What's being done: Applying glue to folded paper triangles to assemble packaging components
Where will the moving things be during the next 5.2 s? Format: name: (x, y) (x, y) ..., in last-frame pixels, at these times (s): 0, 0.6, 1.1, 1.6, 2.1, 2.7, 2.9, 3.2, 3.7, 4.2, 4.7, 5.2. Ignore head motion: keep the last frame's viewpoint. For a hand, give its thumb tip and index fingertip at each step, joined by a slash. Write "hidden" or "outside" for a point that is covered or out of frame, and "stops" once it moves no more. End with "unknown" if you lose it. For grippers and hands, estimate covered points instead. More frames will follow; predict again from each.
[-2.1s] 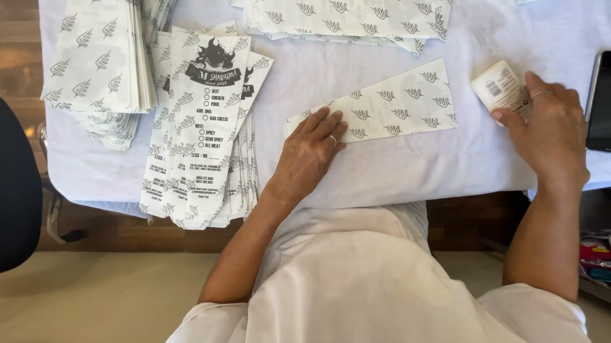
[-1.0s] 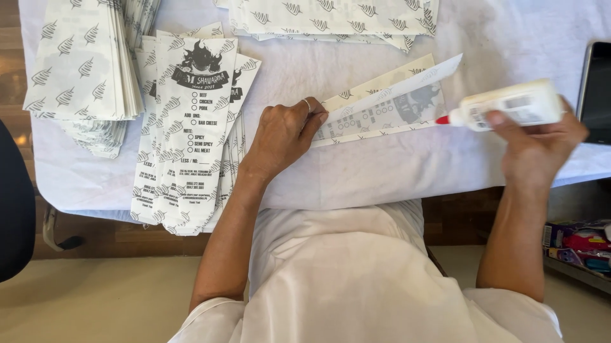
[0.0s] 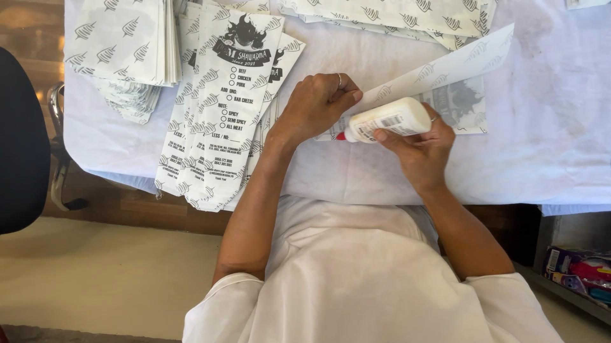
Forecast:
white glue bottle with red nozzle: (386, 122) (557, 105) (563, 112) (563, 112) (563, 112) (563, 112) (556, 109) (585, 110) (468, 132) (555, 134) (545, 134) (403, 126)
leaf-printed tapered paper wrapper: (411, 95) (411, 105) (412, 105) (406, 106) (395, 163) (242, 113) stops
leaf-printed tapered paper wrapper: hidden hidden hidden hidden outside (407, 108) (417, 109) (415, 109) (413, 109) (421, 109) (419, 109) (411, 98)
left hand: (354, 93)/(355, 96) (359, 147)/(369, 135) (358, 149)/(373, 136) (348, 148)/(330, 150) (370, 183)/(382, 167) (226, 113)/(233, 100) (346, 124)/(345, 114) (368, 136)/(366, 123) (361, 107)/(355, 112) (361, 107)/(358, 107) (362, 104)/(357, 108) (355, 98)/(356, 99)
right hand: (374, 135)/(396, 114) (557, 94)/(581, 83) (359, 173)/(384, 118) (470, 136)/(491, 120) (407, 41)/outside (452, 131)/(449, 121) (543, 117)/(579, 90) (552, 116)/(592, 101) (464, 139)/(490, 122) (548, 135)/(582, 136) (542, 134)/(574, 133) (400, 131)/(423, 117)

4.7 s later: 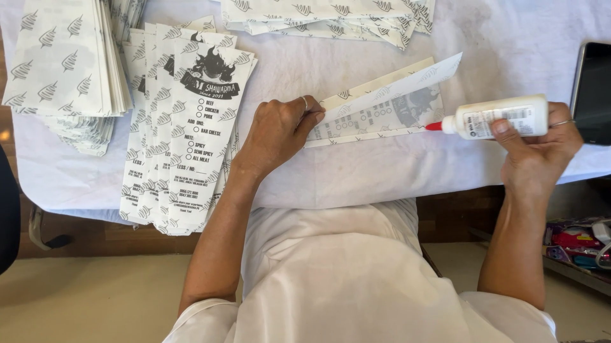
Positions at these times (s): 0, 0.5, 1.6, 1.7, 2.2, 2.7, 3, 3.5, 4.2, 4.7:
white glue bottle with red nozzle: (495, 118) (357, 128) (512, 87) (517, 96) (517, 96) (517, 96) (517, 96) (514, 84) (437, 116) (481, 110)
leaf-printed tapered paper wrapper: (372, 109) (367, 98) (369, 107) (365, 109) (365, 110) (376, 141) (298, 148) (186, 130) stops
leaf-printed tapered paper wrapper: hidden hidden hidden hidden hidden outside (338, 17) (358, 105) (361, 108) (364, 105)
left hand: (317, 111)/(314, 114) (311, 105)/(313, 106) (327, 159)/(337, 142) (327, 159)/(336, 142) (293, 167)/(299, 143) (364, 187)/(366, 157) (260, 164)/(251, 162) (256, 133)/(255, 131) (310, 115)/(306, 118) (309, 114)/(307, 119)
right hand: (494, 118)/(523, 114) (358, 133)/(378, 116) (497, 91)/(516, 64) (407, 126)/(422, 91) (415, 168)/(441, 120) (363, 29)/outside (369, 38)/(358, 29) (495, 101)/(515, 69) (432, 128)/(460, 112) (473, 116)/(498, 107)

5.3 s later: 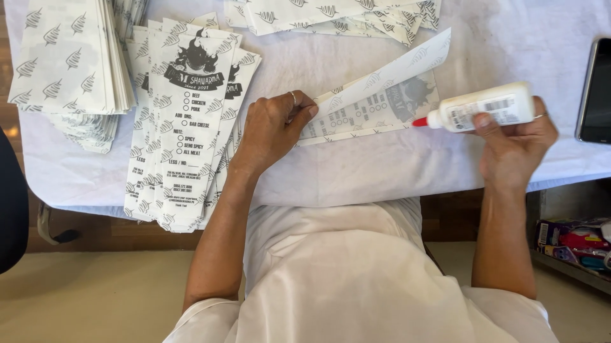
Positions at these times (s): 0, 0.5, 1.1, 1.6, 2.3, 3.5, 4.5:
white glue bottle with red nozzle: (481, 109) (357, 126) (456, 91) (507, 101) stops
leaf-printed tapered paper wrapper: (368, 100) (365, 94) (362, 107) (361, 106) (358, 108) (355, 112) (359, 171)
leaf-printed tapered paper wrapper: (334, 10) (334, 10) (334, 10) (334, 10) (334, 10) (334, 10) outside
left hand: (311, 108)/(309, 117) (301, 102)/(304, 106) (319, 140)/(320, 126) (323, 139)/(323, 141) (318, 158)/(320, 142) (379, 136)/(355, 99) (341, 184)/(346, 180)
right hand: (475, 115)/(498, 107) (357, 134)/(375, 119) (458, 89)/(475, 79) (417, 120)/(418, 120) (377, 154)/(373, 129) (384, 129)/(393, 67) (360, 27)/outside

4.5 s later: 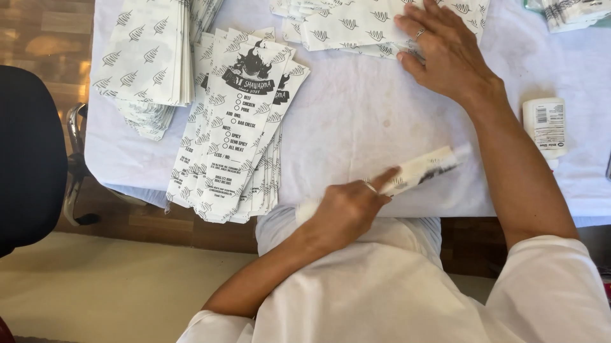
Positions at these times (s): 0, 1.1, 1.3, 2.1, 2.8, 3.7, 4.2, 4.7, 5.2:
white glue bottle with red nozzle: (545, 130) (577, 137) (526, 140) (567, 137) (444, 133) (498, 117) (554, 129) stops
leaf-printed tapered paper wrapper: (391, 183) (229, 127) stops
leaf-printed tapered paper wrapper: (387, 24) (408, 121) (405, 118) (415, 115) (412, 104) (403, 117) (399, 114) (399, 119) (391, 181)
left hand: (374, 193)/(379, 189) (358, 141)/(359, 130) (355, 128)/(346, 135) (349, 118)/(345, 121) (346, 110)/(343, 120) (359, 146)/(365, 122) (361, 162)/(366, 141) (331, 166)/(323, 164) (364, 192)/(386, 177)
right hand: (405, 53)/(401, 19) (548, 142)/(573, 134) (508, 146)/(541, 133) (555, 135)/(589, 135) (433, 140)/(455, 129) (494, 118)/(534, 106) (432, 147)/(449, 116) (466, 160)/(495, 133) (402, 50)/(413, 4)

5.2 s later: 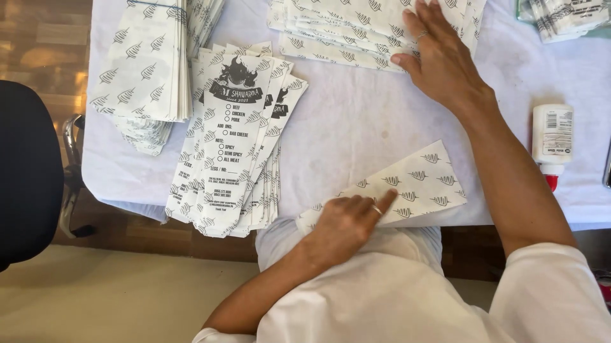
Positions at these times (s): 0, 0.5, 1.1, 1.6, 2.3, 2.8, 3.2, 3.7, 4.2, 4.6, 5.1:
white glue bottle with red nozzle: (553, 138) (553, 138) (552, 135) (570, 143) (537, 139) (542, 137) (442, 134) (477, 141) (419, 142) (366, 143) (553, 132)
leaf-printed tapered paper wrapper: (393, 191) (382, 190) (236, 136) (231, 140) stops
leaf-printed tapered paper wrapper: (382, 21) (399, 50) (409, 126) (411, 121) (415, 121) (419, 120) (407, 125) (421, 118) (407, 117) stops
left hand: (365, 202)/(388, 187) (366, 211)/(376, 207) (250, 141)/(262, 126) (361, 142)/(361, 141) (359, 129)/(352, 135) (358, 125)/(353, 129) (354, 122)/(354, 129) (357, 124)/(352, 135) (351, 124)/(354, 123) (353, 120)/(356, 123) (365, 162)/(378, 143)
right hand: (401, 59)/(410, 14) (440, 74)/(430, 70) (537, 137)/(575, 112) (552, 147)/(588, 137) (519, 139)/(558, 137) (529, 136)/(562, 139) (437, 140)/(465, 131) (470, 144)/(502, 143) (411, 148)/(435, 139) (359, 151)/(381, 138) (564, 117)/(567, 108)

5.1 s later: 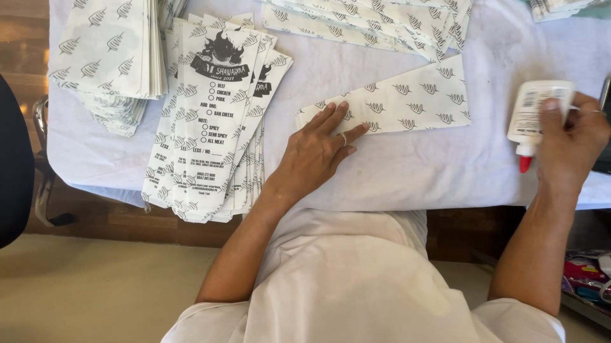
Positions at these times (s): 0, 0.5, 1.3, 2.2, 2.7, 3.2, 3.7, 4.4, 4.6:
leaf-printed tapered paper wrapper: (393, 104) (393, 107) (388, 108) (394, 107) (390, 111) (387, 107) (394, 110) (260, 108) (207, 104)
left hand: (351, 146)/(364, 127) (356, 153)/(365, 136) (353, 154)/(366, 134) (389, 127)/(381, 84) (364, 151)/(372, 126) (313, 161)/(311, 141) (387, 179)/(376, 129) (229, 129)/(211, 111) (181, 124)/(164, 111)
right hand: (549, 101)/(552, 92) (414, 129)/(410, 126) (387, 121)/(383, 86) (419, 128)/(440, 68) (372, 188)/(377, 122) (443, 172)/(459, 120) (461, 157)/(476, 119) (388, 32)/outside (402, 35)/(395, 33)

